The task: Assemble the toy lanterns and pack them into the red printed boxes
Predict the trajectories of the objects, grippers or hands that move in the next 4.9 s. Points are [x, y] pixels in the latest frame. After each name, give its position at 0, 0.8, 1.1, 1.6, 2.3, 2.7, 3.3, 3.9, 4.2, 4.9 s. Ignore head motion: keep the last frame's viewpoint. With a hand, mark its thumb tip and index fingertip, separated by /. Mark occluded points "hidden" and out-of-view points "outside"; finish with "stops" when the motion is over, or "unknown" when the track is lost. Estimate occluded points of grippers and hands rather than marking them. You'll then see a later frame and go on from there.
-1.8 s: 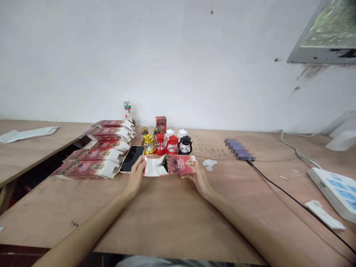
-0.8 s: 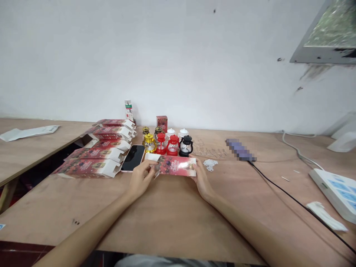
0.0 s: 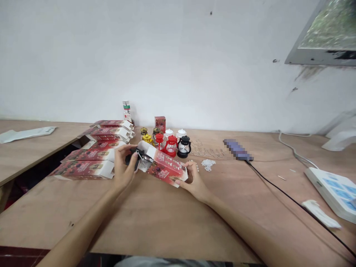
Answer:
red printed box: [166, 167] [199, 155] [197, 158] [195, 161] [196, 156] [202, 156] [197, 157] [195, 157] [192, 164] [101, 146]
black toy lantern: [136, 158] [151, 156] stops
left hand: [136, 152]/[130, 147] [152, 150]/[154, 146] [169, 170]/[174, 159] [177, 180]/[171, 178] [171, 179]/[178, 172] [166, 172]/[174, 164] [170, 179]/[172, 176] [173, 184]/[173, 187] [167, 176]/[174, 173] [99, 151]/[104, 139]
right hand: [176, 181]/[184, 168] [190, 167]/[187, 159] [190, 169]/[185, 162] [184, 176]/[183, 165] [190, 172]/[187, 165] [198, 165]/[191, 155] [199, 166]/[192, 159] [196, 164]/[192, 160] [192, 169]/[190, 163] [187, 165]/[175, 179]

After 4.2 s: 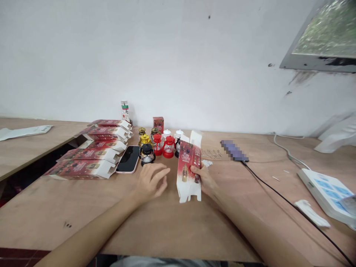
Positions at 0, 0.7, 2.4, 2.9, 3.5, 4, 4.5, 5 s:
red printed box: [189, 165] [98, 145] [97, 139] stops
black toy lantern: [147, 155] [147, 155] [147, 155] [146, 156] [161, 169] [157, 166] [159, 167] [166, 172]
left hand: [164, 176]/[171, 173] [96, 150]/[102, 138] [176, 176]/[183, 176] [148, 165]/[143, 150] [158, 175]/[160, 162] [157, 170]/[154, 159] [154, 163]/[153, 159] [162, 170]/[159, 164]
right hand: [189, 169]/[187, 164] [184, 165]/[173, 179] unknown

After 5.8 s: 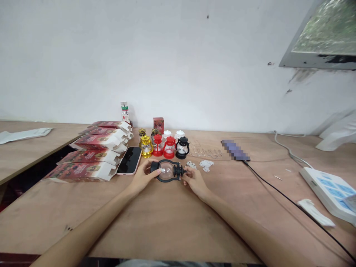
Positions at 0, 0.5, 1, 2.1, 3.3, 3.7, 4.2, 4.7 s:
black toy lantern: [166, 171] [167, 171] [163, 169] [159, 165] [158, 163] [156, 163] [156, 171] [162, 182]
thin wire lantern handle: [183, 173] [183, 173] [179, 175] [206, 141] [200, 144] hidden hidden hidden
small white battery cover: hidden hidden hidden hidden hidden hidden [160, 171] [168, 183]
left hand: [162, 170]/[159, 164] [163, 171]/[159, 164] [161, 171]/[156, 164] [155, 164]/[150, 160] [154, 163]/[150, 158] [154, 163]/[147, 155] [158, 172]/[159, 161] [164, 182]/[170, 173]
right hand: [179, 174]/[181, 175] [180, 173]/[181, 173] [179, 171]/[182, 175] [207, 142]/[205, 143] [206, 145]/[201, 144] [205, 145]/[202, 146] [183, 162]/[182, 162] [172, 181]/[170, 181]

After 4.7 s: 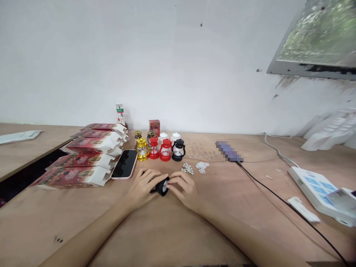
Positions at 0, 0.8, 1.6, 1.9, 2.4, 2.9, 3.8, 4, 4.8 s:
black toy lantern: [159, 185] [153, 176] [154, 177] [153, 177] [154, 177] [154, 177] [159, 182] [160, 183] [162, 184]
small white battery cover: [165, 186] [159, 176] [160, 177] [159, 176] [159, 177] [160, 177] [165, 181] [166, 182] [168, 184]
left hand: [161, 186]/[167, 176] [154, 177]/[159, 167] [153, 178]/[160, 167] [153, 178]/[159, 167] [152, 178]/[159, 168] [153, 178]/[159, 168] [162, 185]/[164, 174] [162, 185]/[166, 173] [163, 188]/[169, 173]
right hand: [169, 184]/[167, 185] [187, 161]/[185, 163] [187, 155]/[182, 152] [182, 160]/[179, 151] [186, 161]/[182, 150] [187, 158]/[180, 151] [167, 183]/[166, 181] [168, 185]/[167, 183] [170, 186]/[168, 191]

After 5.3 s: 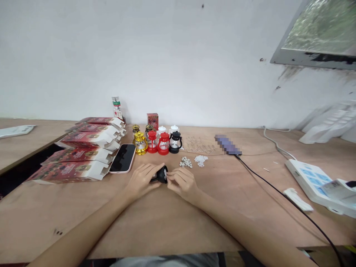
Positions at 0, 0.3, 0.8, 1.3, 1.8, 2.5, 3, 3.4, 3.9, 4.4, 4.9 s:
black toy lantern: [159, 175] [152, 167] [152, 167] [159, 178] [161, 180] [161, 179] [162, 180] [161, 178] [160, 175] [158, 173] [156, 182]
small white battery cover: [166, 174] [173, 163] [197, 158] hidden hidden hidden hidden hidden hidden hidden hidden
left hand: [160, 179]/[165, 164] [153, 171]/[157, 158] [152, 171]/[156, 158] [159, 181]/[165, 167] [163, 185]/[168, 168] [164, 184]/[169, 168] [164, 185]/[170, 168] [163, 182]/[169, 166] [163, 181]/[162, 164] [162, 178]/[162, 163] [159, 173]/[163, 176]
right hand: [170, 177]/[168, 182] [177, 166]/[176, 173] [202, 158]/[199, 157] [177, 168]/[176, 169] [170, 180]/[167, 180] [171, 179]/[169, 182] [172, 178]/[169, 182] [171, 178]/[168, 178] [172, 174]/[169, 175] [175, 177]/[169, 172] [169, 189]/[164, 180]

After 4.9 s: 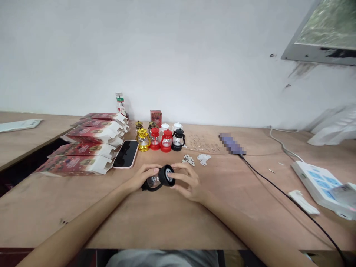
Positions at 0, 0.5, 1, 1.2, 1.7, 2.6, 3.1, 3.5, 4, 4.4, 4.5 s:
black toy lantern: [158, 179] [156, 177] [156, 180] [156, 179] [157, 181] [155, 180] [153, 168] stops
left hand: [161, 170]/[165, 173] [162, 167]/[162, 174] [162, 172]/[161, 179] [162, 172]/[161, 179] [164, 174]/[161, 180] [162, 170]/[160, 181] [156, 156]/[159, 167] [159, 162]/[152, 165] [161, 169]/[155, 164] stops
right hand: [171, 186]/[166, 177] [168, 183]/[167, 176] [170, 179]/[169, 181] [170, 179]/[167, 180] [171, 179]/[169, 183] [170, 179]/[168, 181] [174, 166]/[178, 169] [171, 176]/[169, 174] stops

